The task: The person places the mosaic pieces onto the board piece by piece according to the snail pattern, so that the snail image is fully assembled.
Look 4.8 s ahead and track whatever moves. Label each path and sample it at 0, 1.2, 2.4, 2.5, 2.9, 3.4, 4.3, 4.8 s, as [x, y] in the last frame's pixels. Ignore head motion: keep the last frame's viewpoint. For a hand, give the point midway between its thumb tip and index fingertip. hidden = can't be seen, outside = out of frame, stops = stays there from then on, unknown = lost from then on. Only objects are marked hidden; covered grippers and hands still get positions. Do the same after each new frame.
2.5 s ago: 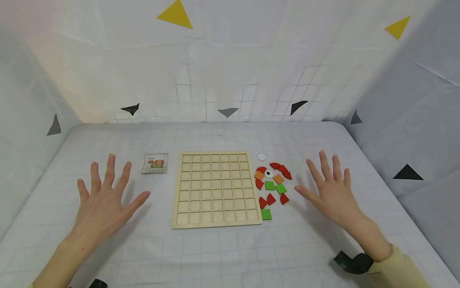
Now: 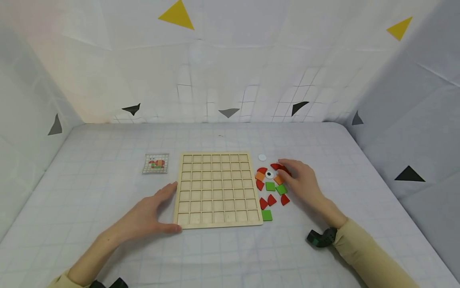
red quarter-circle mosaic piece: [275, 166] [276, 167] [274, 165] [271, 166] [258, 168] [244, 171] [237, 174] [236, 174]
right hand: [283, 167] [281, 167] [278, 166] [275, 167] [262, 170] [249, 172] [242, 175] [242, 176]

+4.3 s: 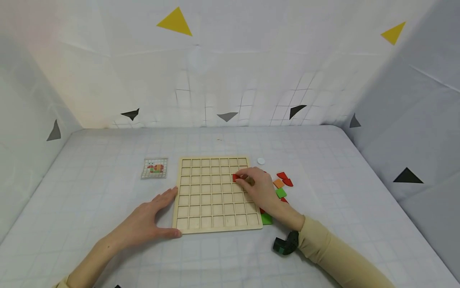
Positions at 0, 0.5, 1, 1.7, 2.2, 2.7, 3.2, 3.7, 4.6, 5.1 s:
orange square mosaic piece: [279, 183] [279, 183] [279, 183] [279, 183] [279, 183] [279, 183] [277, 182] [277, 181] [266, 176] [252, 180]
right hand: [241, 178] [240, 179] [240, 180] [244, 177] [271, 177] [286, 181] [285, 182] [284, 182] [273, 178] [258, 180]

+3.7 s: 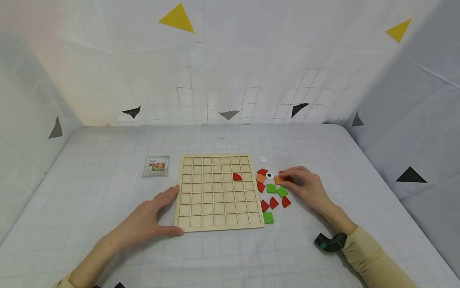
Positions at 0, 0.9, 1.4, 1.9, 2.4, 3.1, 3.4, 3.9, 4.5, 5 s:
orange square mosaic piece: [279, 180] [268, 175] [254, 179] [239, 179] [230, 177] stops
right hand: [286, 181] [275, 177] [260, 179] [245, 180] [236, 177] [235, 177] [234, 177] [234, 177] [234, 176] [242, 169]

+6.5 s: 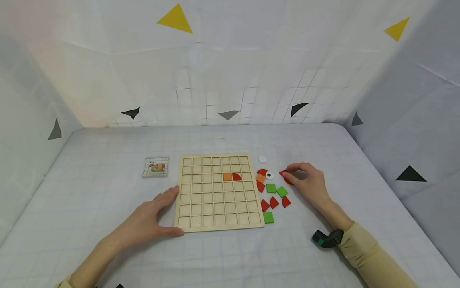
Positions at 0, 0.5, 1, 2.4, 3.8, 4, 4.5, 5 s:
red quarter-circle mosaic piece: [284, 173] [283, 173] [283, 174] [245, 177] [237, 186] stops
right hand: [291, 172] [291, 172] [287, 176] [247, 178] [241, 186] stops

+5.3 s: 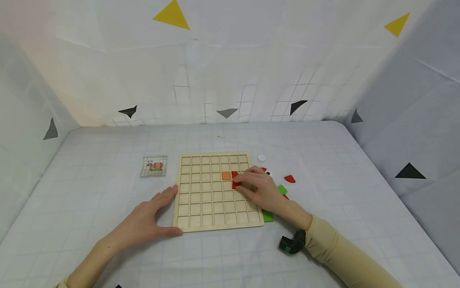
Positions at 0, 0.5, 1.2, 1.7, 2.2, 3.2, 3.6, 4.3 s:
right hand: [240, 186] [243, 183] [242, 182] [244, 180] [249, 176] [269, 179] stops

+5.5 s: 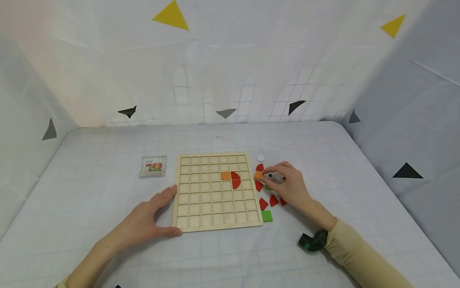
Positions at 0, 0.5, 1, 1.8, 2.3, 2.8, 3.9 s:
orange square mosaic piece: [259, 175] [239, 180] [226, 183] stops
right hand: [267, 178] [248, 181] [234, 184] [234, 186] [234, 185] [233, 182] [270, 165]

